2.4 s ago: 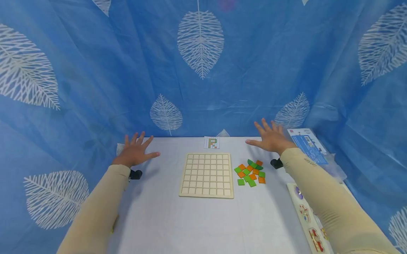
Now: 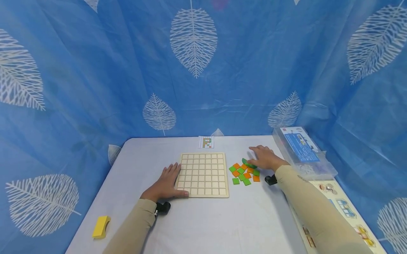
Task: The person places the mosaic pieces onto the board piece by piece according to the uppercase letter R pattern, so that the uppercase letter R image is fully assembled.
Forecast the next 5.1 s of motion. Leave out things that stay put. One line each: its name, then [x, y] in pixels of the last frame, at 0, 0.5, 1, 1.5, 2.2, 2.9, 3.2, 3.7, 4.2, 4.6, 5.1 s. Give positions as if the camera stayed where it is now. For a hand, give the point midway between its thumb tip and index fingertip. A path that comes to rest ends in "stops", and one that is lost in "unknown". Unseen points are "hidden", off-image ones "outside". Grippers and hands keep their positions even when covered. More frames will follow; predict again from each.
orange square mosaic tile: [253, 162] [253, 162] [253, 161] [253, 161] [253, 162] [253, 160] [253, 159] [253, 158] [247, 155] [235, 153] [222, 154]
right hand: [250, 155] [254, 162] [253, 164] [252, 164] [252, 163] [252, 163] [252, 163] [252, 161] [245, 157] [234, 155] [221, 155]

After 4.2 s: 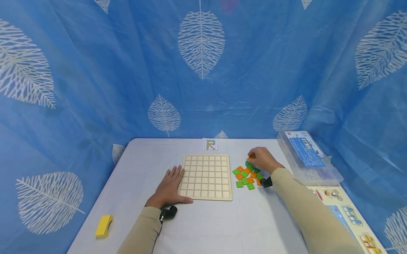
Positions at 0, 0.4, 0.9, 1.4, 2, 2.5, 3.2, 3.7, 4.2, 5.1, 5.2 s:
orange square mosaic tile: [251, 157] [240, 155] [226, 156] [218, 158] [213, 160] [207, 162] [202, 163] stops
right hand: [249, 159] [238, 158] [225, 157] [217, 159] [212, 162] [206, 164] [200, 164] [198, 163] [199, 163] [212, 161] [217, 159]

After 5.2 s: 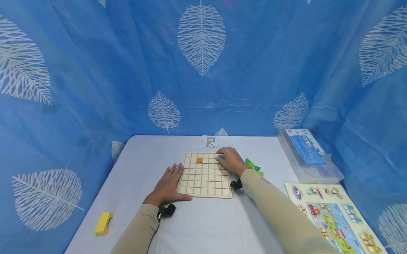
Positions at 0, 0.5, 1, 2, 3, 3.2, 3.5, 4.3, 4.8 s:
green square mosaic tile: [251, 164] [251, 164] [251, 164] [251, 165] [251, 164] [252, 164] [251, 164] [248, 161] [238, 161]
right hand: [217, 157] [240, 157] [250, 156] [251, 162] [250, 166] [250, 166] [250, 166] [248, 163] [237, 162]

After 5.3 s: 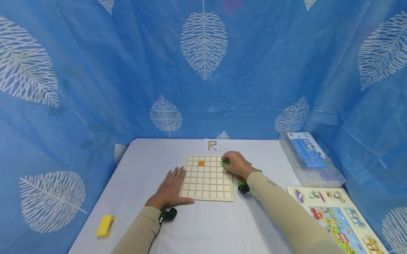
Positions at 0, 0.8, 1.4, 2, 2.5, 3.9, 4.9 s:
green square mosaic tile: [225, 164] [213, 163] [207, 163] stops
right hand: [224, 164] [212, 163] [207, 163] [207, 163] [211, 163] [241, 162] [241, 168]

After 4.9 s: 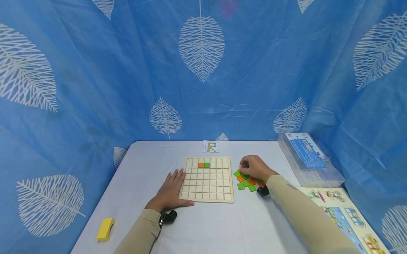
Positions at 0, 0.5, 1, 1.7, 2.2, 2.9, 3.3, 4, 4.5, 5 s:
orange square mosaic tile: [241, 171] [241, 171] [241, 169] [237, 166] [233, 165] [220, 164] [214, 165] stops
right hand: [241, 169] [241, 172] [240, 171] [237, 168] [233, 166] [220, 164] [214, 166] [213, 165] [218, 160] [233, 158]

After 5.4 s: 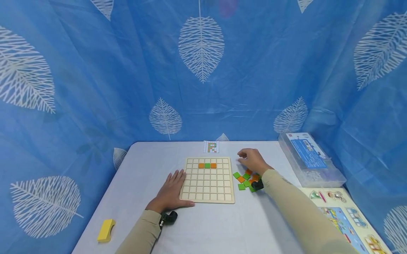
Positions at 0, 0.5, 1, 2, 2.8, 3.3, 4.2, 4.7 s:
dark green quarter-circle mosaic tile: [248, 166] [248, 166] [248, 166] [248, 165] [248, 165] [249, 163] [246, 162] [242, 161]
right hand: [239, 158] [245, 159] [248, 161] [247, 167] [248, 167] [249, 164] [246, 162] [242, 162]

